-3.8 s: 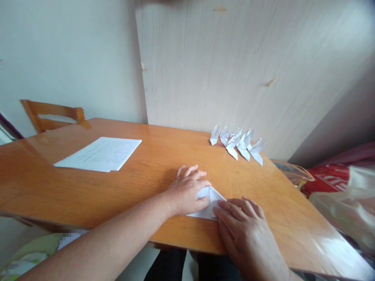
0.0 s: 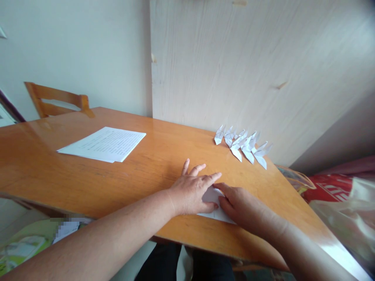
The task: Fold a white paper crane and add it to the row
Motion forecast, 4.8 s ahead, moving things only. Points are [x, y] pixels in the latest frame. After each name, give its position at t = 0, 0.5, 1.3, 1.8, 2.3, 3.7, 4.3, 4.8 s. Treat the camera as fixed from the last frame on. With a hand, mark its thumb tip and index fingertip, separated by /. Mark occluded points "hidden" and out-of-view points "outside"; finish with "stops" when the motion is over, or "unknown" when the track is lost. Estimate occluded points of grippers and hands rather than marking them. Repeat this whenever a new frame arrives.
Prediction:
left hand: [218, 208]/[222, 176] [218, 208]/[220, 189] [217, 207]/[219, 190] [217, 208]/[219, 189] [217, 207]/[218, 188] [217, 207]/[218, 188] [217, 206]/[218, 187] [214, 190]/[218, 188]
right hand: [223, 198]/[213, 190] [229, 200]/[219, 194] [244, 211]/[234, 209] [256, 223]/[251, 226] unknown

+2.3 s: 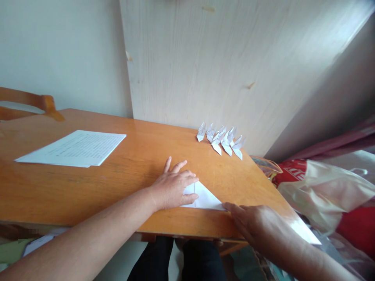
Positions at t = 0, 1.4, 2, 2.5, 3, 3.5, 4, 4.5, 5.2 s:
folded white paper: [202, 198] [201, 199] [201, 198] [193, 197] [191, 197] [193, 196] [197, 211] [205, 222] outside
left hand: [198, 198]/[200, 181] [198, 198]/[200, 181] [198, 198]/[199, 181] [195, 183]/[199, 181] [187, 173]/[193, 172] [191, 191]/[195, 180] [198, 211]/[199, 193] [154, 199]/[171, 192] outside

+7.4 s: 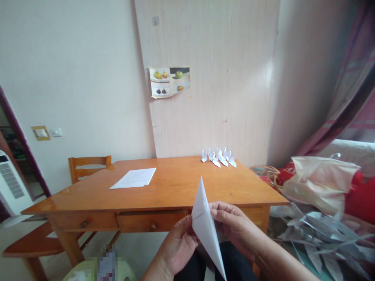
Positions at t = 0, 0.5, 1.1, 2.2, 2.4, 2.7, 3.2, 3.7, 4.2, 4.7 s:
folded white paper: [205, 221] [205, 214] [204, 212] [204, 215] [202, 215] [201, 214] [202, 216] [205, 214] [208, 211] [204, 207]
left hand: [191, 216]/[199, 218] [189, 213]/[192, 220] [190, 211]/[192, 208] [192, 217]/[196, 216] [190, 214]/[194, 214] [191, 213]/[195, 213] [192, 215]/[196, 215] [190, 215]/[196, 212] [191, 217]/[196, 218] [191, 212]/[193, 207]
right hand: [212, 211]/[206, 215] [215, 215]/[216, 216] [209, 219]/[208, 226] [230, 192]/[221, 192] [224, 197]/[220, 192] [212, 209]/[207, 205] [212, 205]/[207, 209] [217, 204]/[212, 210] [222, 204]/[218, 206] [217, 204]/[219, 207]

